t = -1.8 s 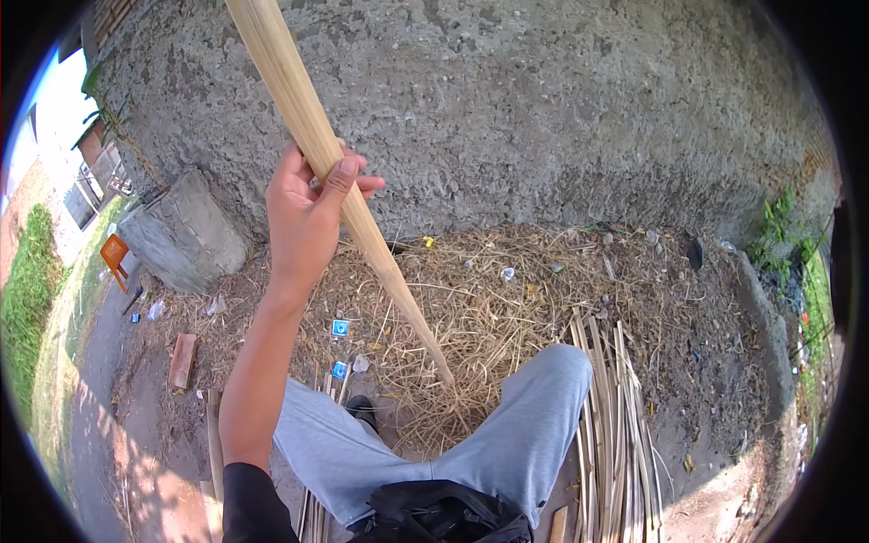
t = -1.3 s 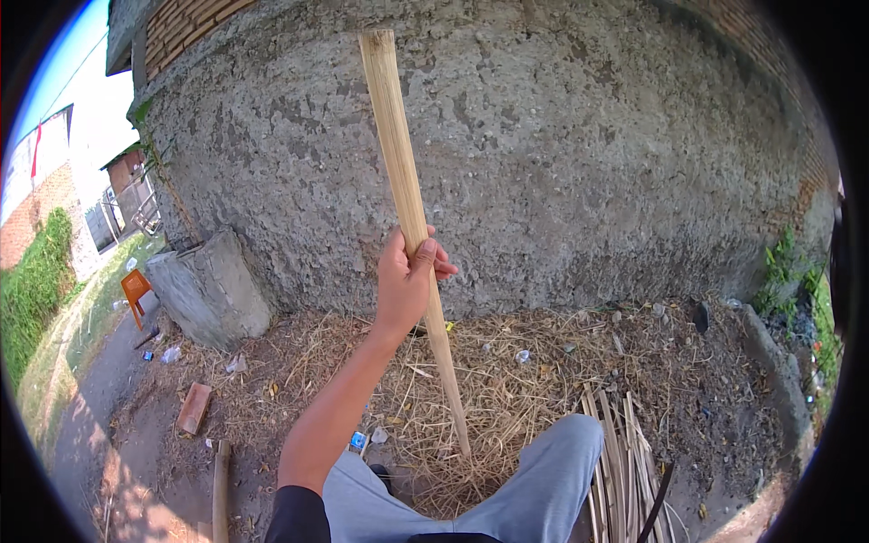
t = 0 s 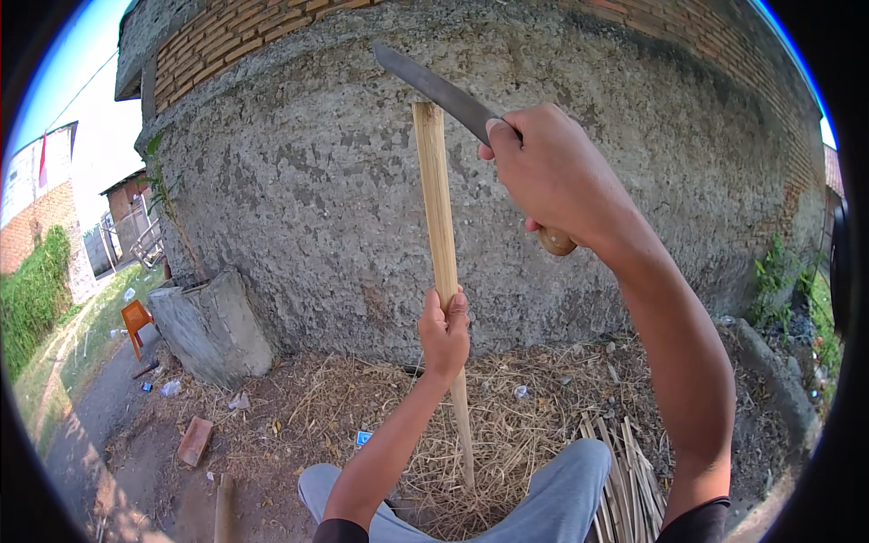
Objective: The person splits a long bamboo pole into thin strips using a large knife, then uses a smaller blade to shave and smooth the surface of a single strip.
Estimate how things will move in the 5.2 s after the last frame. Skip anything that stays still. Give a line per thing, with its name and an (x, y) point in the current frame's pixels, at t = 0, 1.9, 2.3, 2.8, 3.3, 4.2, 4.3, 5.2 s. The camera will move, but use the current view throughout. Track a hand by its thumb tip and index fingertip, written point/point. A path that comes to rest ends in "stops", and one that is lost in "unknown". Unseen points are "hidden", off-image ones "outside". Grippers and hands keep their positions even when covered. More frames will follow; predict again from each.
long bamboo slat: (447, 288) (466, 306) (465, 295) (459, 299) (464, 313) (460, 299) (450, 301) (451, 286)
machete with wooden handle: (464, 109) hidden (527, 137) (497, 129) (495, 143) (561, 223) (551, 223) (512, 210)
left hand: (461, 295)/(459, 295) (481, 297)/(474, 308) (476, 303)/(471, 310) (464, 308)/(475, 317) (470, 315)/(469, 322) (474, 310)/(469, 311) (460, 312)/(463, 316) (454, 291)/(461, 303)

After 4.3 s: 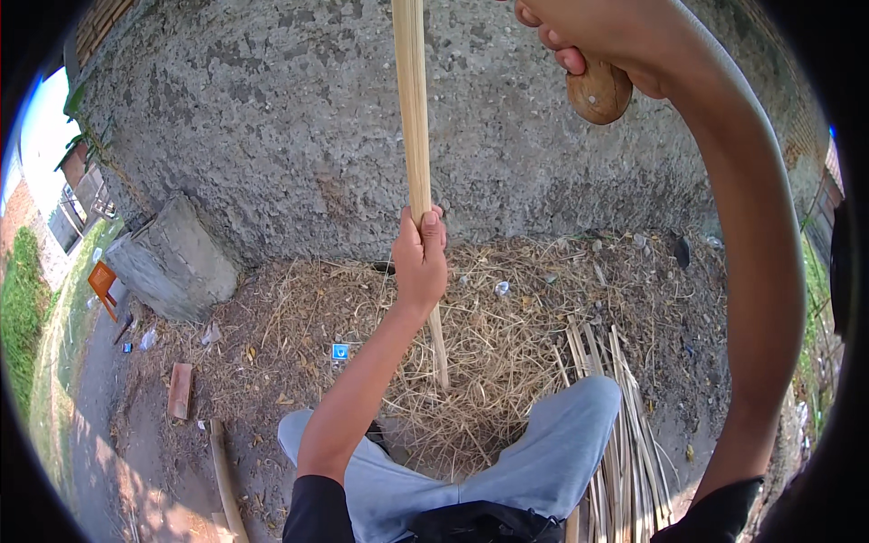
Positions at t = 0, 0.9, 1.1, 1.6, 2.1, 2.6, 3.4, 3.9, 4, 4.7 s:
long bamboo slat: (421, 197) (421, 176) (415, 168) (413, 153) (407, 135) (441, 150) (445, 143) (441, 144) (437, 141) (456, 125)
machete with wooden handle: (599, 92) (509, 76) (493, 68) (413, 17) (408, 5) outside outside outside outside outside
left hand: (434, 212)/(438, 216) (425, 183)/(435, 197) (419, 174)/(430, 189) (433, 156)/(427, 155) (439, 101)/(439, 129) (473, 135)/(475, 142) (465, 124)/(467, 130) (469, 130)/(471, 143) (468, 128)/(469, 143) (479, 105)/(477, 112)
right hand: outside/(554, 20) (447, 15)/(462, 35) (437, 13)/(453, 35) (452, 33)/(470, 46) outside/(485, 17) outside outside outside outside outside

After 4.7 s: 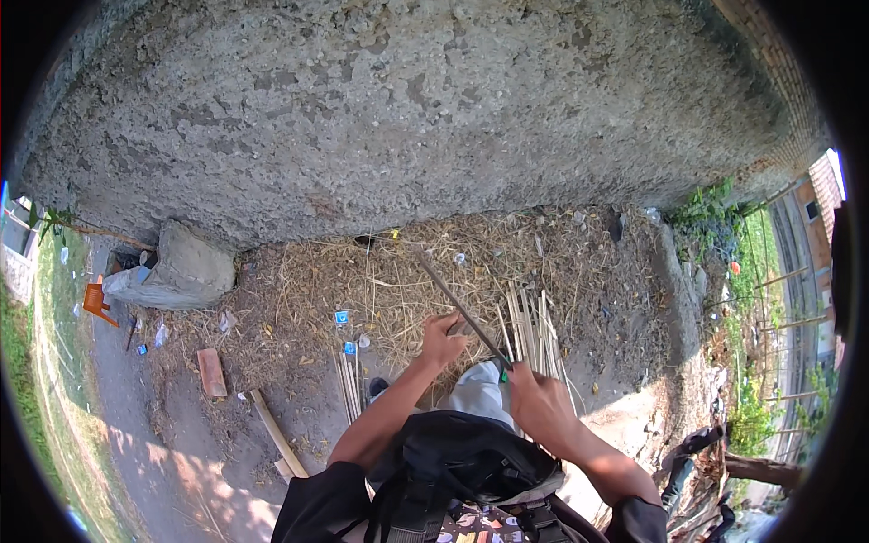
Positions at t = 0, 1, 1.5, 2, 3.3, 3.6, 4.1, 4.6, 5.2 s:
long bamboo slat: (455, 330) (450, 321) (443, 324) (444, 318) (454, 332) (452, 330) (448, 340) (454, 336) (453, 352)
machete with wooden handle: (472, 323) (464, 311) (456, 306) (442, 277) (453, 294) (451, 297) (440, 295) (451, 307) (465, 337)
left hand: (467, 314)/(465, 313) (462, 310)/(457, 326) (456, 310)/(447, 328) (454, 308)/(452, 322) (464, 331)/(464, 328) (465, 325)/(459, 333) (462, 325)/(456, 333) (461, 345)/(463, 329) (473, 362)/(467, 345)
right hand: (514, 384)/(519, 378) (504, 370)/(509, 366) (497, 376)/(503, 369) (474, 346)/(479, 338) (484, 355)/(493, 353) (482, 356)/(490, 352) (487, 359)/(500, 356) (488, 365)/(494, 360) (502, 377)/(496, 375)

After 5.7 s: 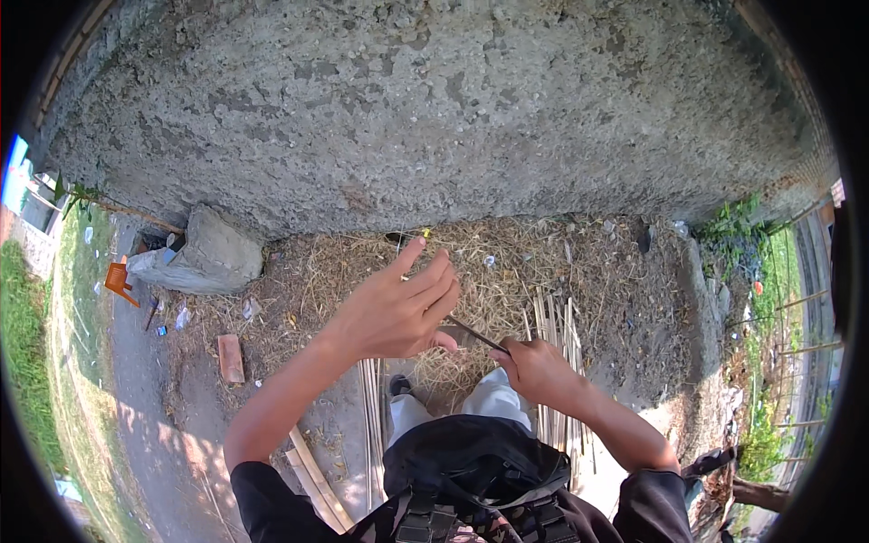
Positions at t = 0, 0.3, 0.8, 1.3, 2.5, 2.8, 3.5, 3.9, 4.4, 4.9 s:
long bamboo slat: hidden hidden hidden (455, 318) (487, 328) (496, 329) (489, 348) (479, 362) (478, 354) (471, 343)
machete with wooden handle: (470, 333) (456, 314) (452, 319) (437, 286) (479, 283) (491, 298) (517, 353) (500, 379) (494, 365) (487, 350)
left hand: (456, 331)/(445, 277) (485, 294)/(471, 192) (457, 244)/(457, 205) (453, 326)/(432, 308) (493, 324)/(485, 326) (499, 336)/(489, 343) (433, 342)/(426, 312) (465, 377)/(450, 364) (459, 362)/(439, 358) (452, 342)/(433, 353)
right hand: (495, 357)/(508, 356) (492, 346)/(508, 346) (469, 345)/(488, 348) (470, 325)/(485, 326) (516, 347)/(524, 356) (524, 362)/(531, 369) (538, 372)/(545, 372) (537, 385)/(534, 377) (528, 380)/(542, 375) (521, 347)/(533, 352)

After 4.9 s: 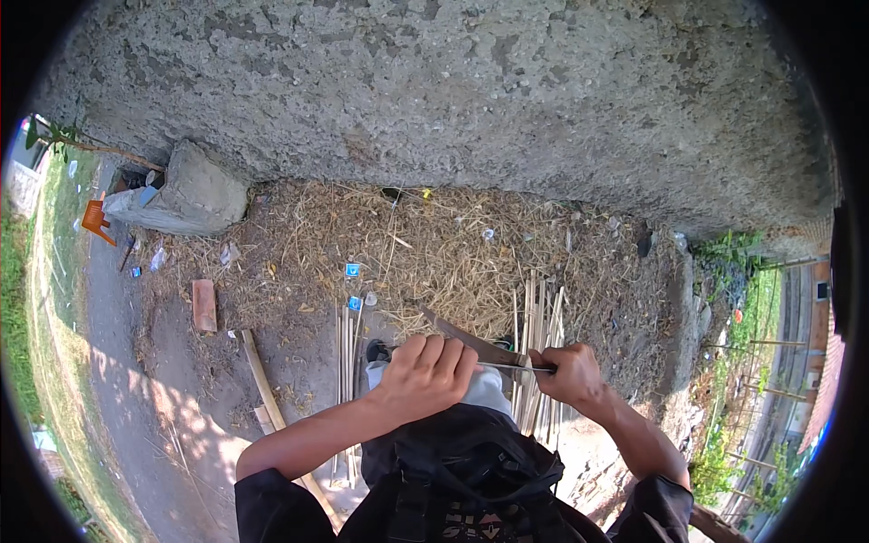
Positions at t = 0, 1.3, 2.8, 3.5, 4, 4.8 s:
long bamboo slat: (478, 348) (467, 284) (523, 283) (535, 287) (489, 275) (501, 299)
machete with wooden handle: (500, 365) (484, 246) (583, 216) (583, 224) (524, 230) (529, 252)
left hand: (467, 358)/(446, 369) (314, 323)/(308, 307) (289, 405)/(288, 399) (280, 406)/(281, 403) (284, 381)/(281, 372) (267, 398)/(265, 388)
right hand: (532, 362)/(542, 368) (519, 321)/(524, 323) (629, 329)/(604, 330) (603, 323)/(581, 318) (543, 301)/(540, 307) (551, 314)/(549, 318)

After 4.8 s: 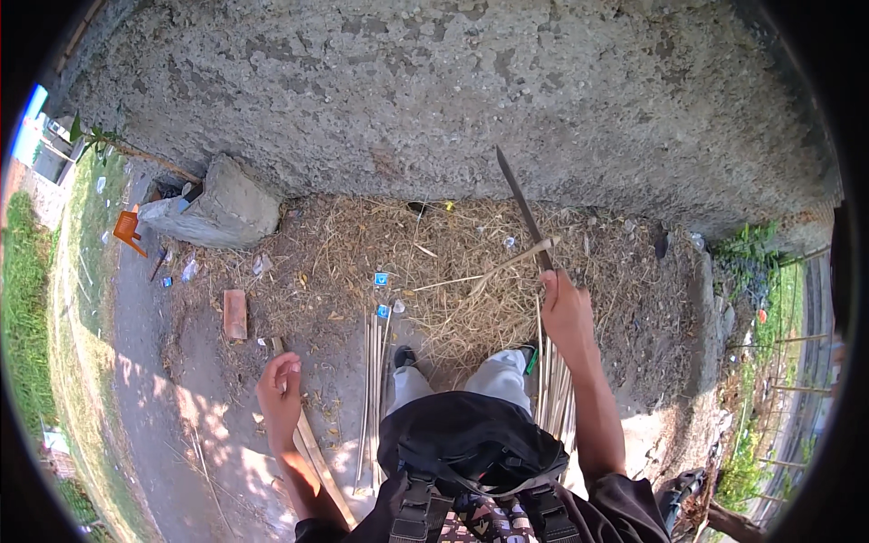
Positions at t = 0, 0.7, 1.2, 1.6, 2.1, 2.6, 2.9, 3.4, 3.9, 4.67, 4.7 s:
long bamboo slat: (508, 265) (570, 258) (535, 273) (580, 237) (522, 275) (610, 232) (524, 262) (608, 242) (524, 251) (515, 283) (509, 285)
machete with wooden handle: (528, 221) (608, 212) (557, 239) (616, 187) (549, 233) (746, 175) (568, 235) (715, 180) (547, 217) (506, 298) (502, 310)
left hand: (296, 367)/(294, 359) (296, 380)/(295, 372) (308, 359)/(308, 350) (320, 337)/(319, 330) (310, 353)/(310, 345) (295, 370)/(294, 363) (325, 373)/(325, 366) (314, 383)/(314, 377) (300, 347)/(299, 340) (518, 287)/(513, 258) (518, 284)/(512, 258)
right hand: (553, 273)/(554, 281) (642, 305)/(638, 295) (556, 309)/(561, 295) (621, 266)/(627, 251) (545, 299)/(551, 294) (729, 285)/(723, 276) (577, 293)/(582, 296) (721, 286)/(728, 274) (562, 277)/(571, 269) (505, 314)/(515, 313) (500, 315)/(512, 315)

